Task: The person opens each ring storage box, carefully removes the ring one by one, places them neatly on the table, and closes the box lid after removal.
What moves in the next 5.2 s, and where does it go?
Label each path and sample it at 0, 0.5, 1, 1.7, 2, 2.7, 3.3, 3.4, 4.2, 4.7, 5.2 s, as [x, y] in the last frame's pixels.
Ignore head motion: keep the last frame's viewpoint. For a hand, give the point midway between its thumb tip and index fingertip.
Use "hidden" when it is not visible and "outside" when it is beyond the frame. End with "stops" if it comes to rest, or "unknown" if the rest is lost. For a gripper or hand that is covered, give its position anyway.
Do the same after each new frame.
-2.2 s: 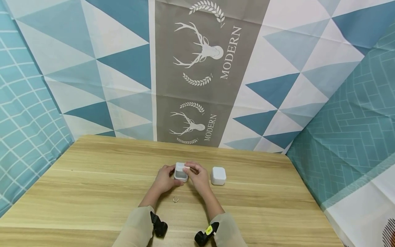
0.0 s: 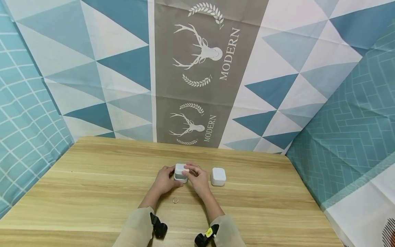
right hand: [180, 171] [180, 171] [180, 169] [180, 171] [180, 171] [180, 172] [180, 172] [180, 173] [180, 172] [183, 169] [192, 168]

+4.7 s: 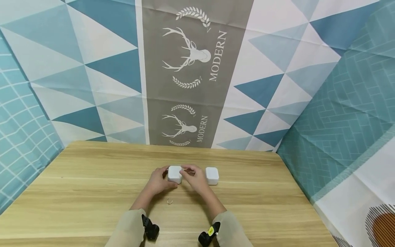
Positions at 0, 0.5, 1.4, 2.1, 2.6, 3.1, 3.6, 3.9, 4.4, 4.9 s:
left hand: [169, 177] [169, 173] [170, 172] [189, 173] [199, 176] [203, 178] stops
right hand: [176, 170] [185, 168] [196, 168] [212, 171] [216, 173] [214, 174] [212, 176] stops

